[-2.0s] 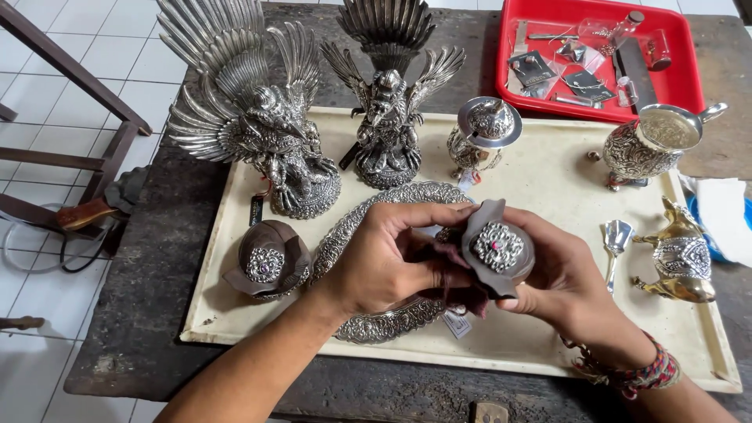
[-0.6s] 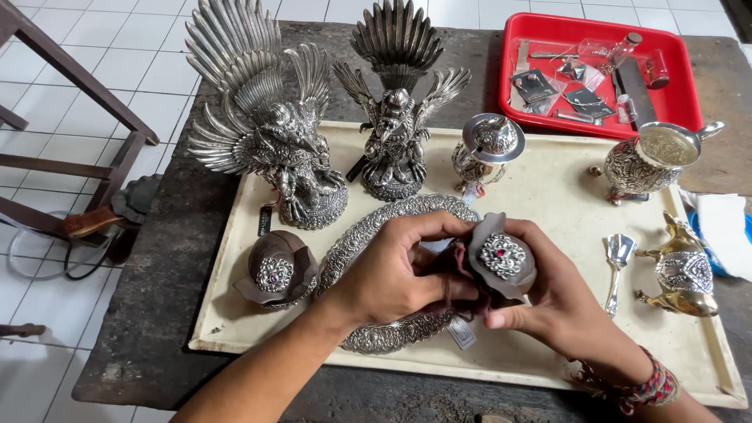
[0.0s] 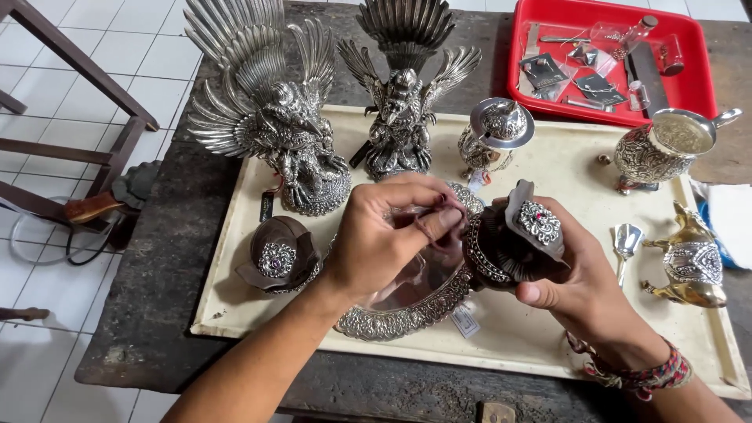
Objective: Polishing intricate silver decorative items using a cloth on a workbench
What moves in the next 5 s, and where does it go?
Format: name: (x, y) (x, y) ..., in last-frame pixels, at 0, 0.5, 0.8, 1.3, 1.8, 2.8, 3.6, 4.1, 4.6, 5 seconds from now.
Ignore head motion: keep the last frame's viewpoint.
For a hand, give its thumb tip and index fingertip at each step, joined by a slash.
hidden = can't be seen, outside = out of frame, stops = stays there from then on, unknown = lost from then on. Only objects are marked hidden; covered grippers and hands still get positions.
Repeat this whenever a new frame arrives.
dark wooden figurine with silver trim: (515, 240) (520, 237) (520, 238) (527, 233) (527, 222) (513, 263) (518, 273) (518, 268) (508, 263) (513, 258)
maroon polishing cloth: (444, 228) (432, 204) (429, 212) (461, 206) (483, 312) (494, 317) (478, 311) (476, 311) (472, 302) (485, 303)
left hand: (452, 220)/(454, 213) (435, 194)/(432, 205) (452, 206)/(446, 215) (459, 219)/(451, 208) (489, 285)/(496, 275) (498, 312)/(511, 220) (476, 311)/(511, 237) (475, 305)/(507, 235) (476, 295)/(506, 234) (483, 294)/(511, 228)
right hand: (519, 291)/(501, 206) (535, 286)/(508, 211) (539, 283)/(504, 208) (542, 276)/(512, 211) (538, 268)/(516, 199) (521, 321)/(512, 236) (525, 341)/(506, 248) (531, 337)/(501, 245) (523, 333)/(498, 235) (518, 321)/(501, 232)

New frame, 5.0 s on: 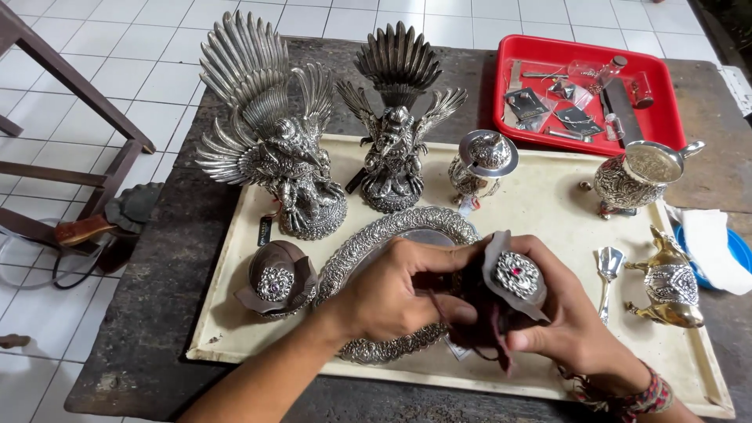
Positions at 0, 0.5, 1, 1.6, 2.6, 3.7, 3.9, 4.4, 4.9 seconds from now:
dark wooden figurine with silver trim: (503, 280) (501, 279) (516, 281) (499, 282) (492, 262) (501, 264) (502, 264) (505, 266) (498, 267)
maroon polishing cloth: (477, 323) (465, 319) (443, 284) (460, 317) (445, 318) (476, 286) (475, 287) (471, 283) (478, 299)
left hand: (475, 315)/(500, 251) (470, 296)/(496, 266) (454, 275)/(467, 271) (474, 320)/(483, 245) (453, 312)/(456, 307) (492, 291)/(479, 221) (487, 289)/(485, 223) (485, 287)/(491, 225) (496, 308)/(495, 234)
right hand: (509, 340)/(492, 254) (510, 344)/(484, 255) (531, 333)/(493, 248) (513, 343)/(491, 250) (469, 310)/(490, 231) (484, 286)/(500, 236) (486, 287)/(503, 237) (475, 297)/(500, 237) (486, 294)/(503, 231)

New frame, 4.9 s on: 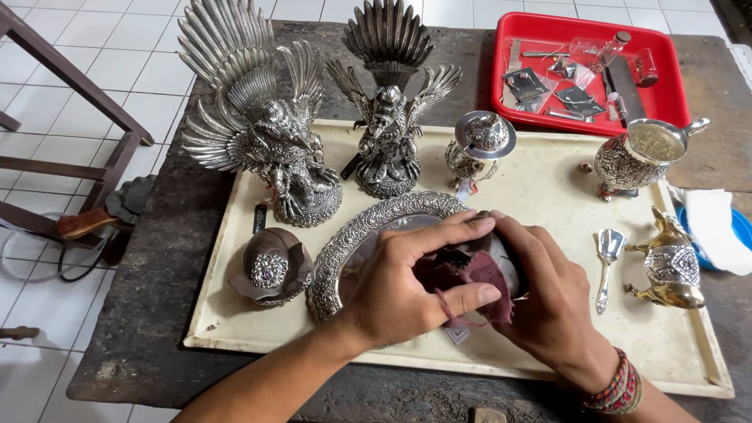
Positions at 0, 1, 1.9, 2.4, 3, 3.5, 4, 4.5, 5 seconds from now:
dark wooden figurine with silver trim: (493, 253) (503, 245) (500, 252) (499, 261) (501, 255) (491, 253) (490, 251) (487, 246) (531, 277)
maroon polishing cloth: (472, 286) (471, 271) (469, 285) (449, 285) (467, 284) (489, 303) (491, 296) (485, 293) (461, 291)
left hand: (490, 294)/(489, 219) (488, 287)/(443, 253) (462, 277)/(457, 193) (456, 272)/(475, 223) (475, 274)/(475, 221) (483, 289)/(454, 246) (486, 277)/(454, 262) (484, 275)/(448, 261) (461, 274)/(467, 256)
right hand: (482, 281)/(498, 216) (473, 295)/(515, 206) (480, 272)/(511, 215) (483, 264)/(509, 223) (484, 264)/(510, 212) (487, 329)/(507, 214) (501, 268)/(506, 214) (468, 304)/(496, 221) (507, 333)/(509, 238)

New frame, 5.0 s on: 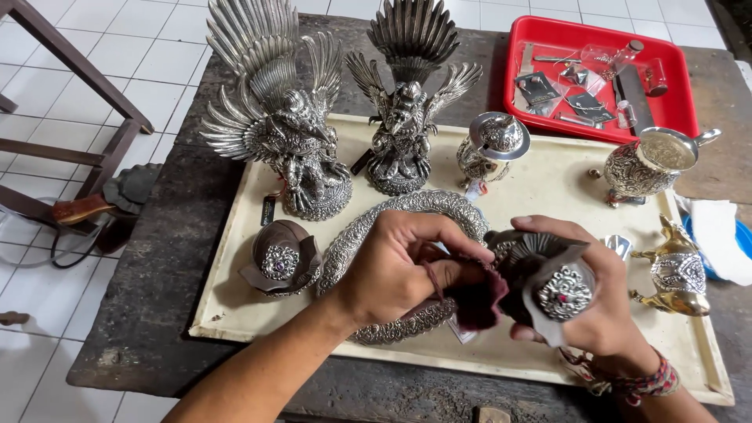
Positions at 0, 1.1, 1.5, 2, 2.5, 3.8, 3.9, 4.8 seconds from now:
dark wooden figurine with silver trim: (543, 280) (537, 290) (546, 280) (548, 286) (545, 292) (529, 304) (529, 303) (507, 263)
maroon polishing cloth: (477, 291) (485, 332) (470, 301) (467, 260) (461, 369) (470, 289) (472, 289) (458, 263)
left hand: (477, 274)/(484, 257) (492, 340)/(499, 255) (502, 291)/(503, 278) (470, 247)/(480, 232) (470, 356)/(478, 337) (480, 278)/(494, 255) (485, 272)/(495, 254) (458, 249)/(473, 210)
right hand: (517, 334)/(522, 240) (544, 355)/(507, 244) (548, 343)/(521, 229) (554, 351)/(514, 233) (557, 362)/(512, 242) (518, 365)/(500, 253) (520, 367)/(498, 252) (477, 301)/(506, 218)

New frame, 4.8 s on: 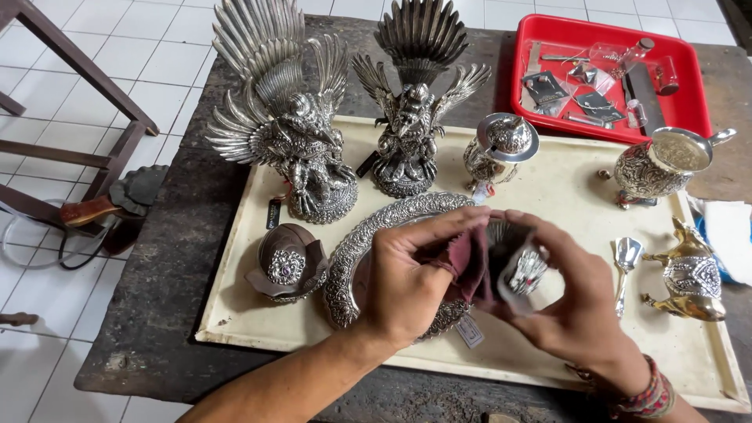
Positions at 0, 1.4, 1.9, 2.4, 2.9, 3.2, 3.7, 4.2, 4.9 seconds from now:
dark wooden figurine with silver trim: (515, 266) (525, 265) (531, 260) (542, 252) (564, 248) (559, 254) (567, 261) (549, 259) (540, 263)
maroon polishing cloth: (465, 266) (483, 277) (490, 272) (503, 261) (522, 245) (515, 254) (522, 264) (503, 264) (500, 264)
left hand: (465, 252)/(481, 212) (482, 261)/(510, 236) (473, 272)/(516, 229) (489, 255)/(528, 218) (493, 255)/(548, 195) (495, 257)/(538, 204) (493, 270)/(547, 213) (496, 261)/(535, 214) (494, 256)/(524, 220)
right hand: (485, 304)/(514, 220) (485, 302)/(517, 221) (483, 292)/(566, 183) (493, 284)/(560, 192) (509, 265)/(618, 174) (500, 274)/(633, 176) (502, 285)/(635, 181) (495, 284)/(538, 208) (490, 285)/(525, 215)

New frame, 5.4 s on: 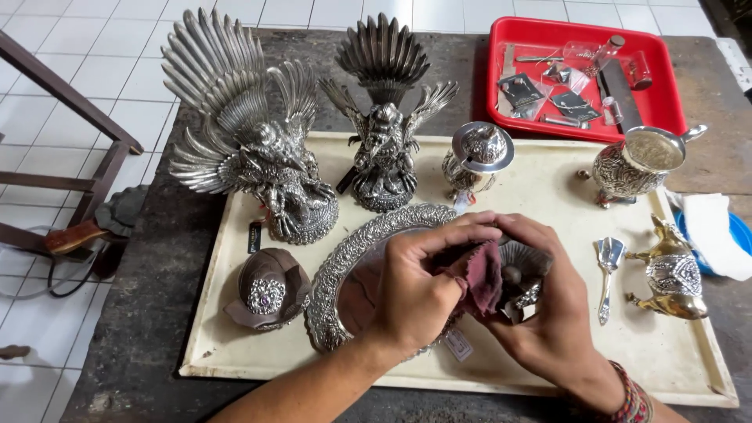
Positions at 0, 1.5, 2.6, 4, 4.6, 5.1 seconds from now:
dark wooden figurine with silver trim: (517, 275) (518, 265) (524, 248) (529, 252) (526, 250) (520, 256)
left hand: (482, 261)/(498, 233) (460, 271)/(497, 221) (475, 276)/(504, 203) (486, 286)/(509, 205) (470, 276)/(504, 206) (498, 258)/(503, 214)
right hand: (471, 299)/(502, 224) (467, 304)/(496, 222) (486, 288)/(513, 212) (489, 292)/(515, 212) (485, 287)/(512, 212) (476, 295)/(507, 218)

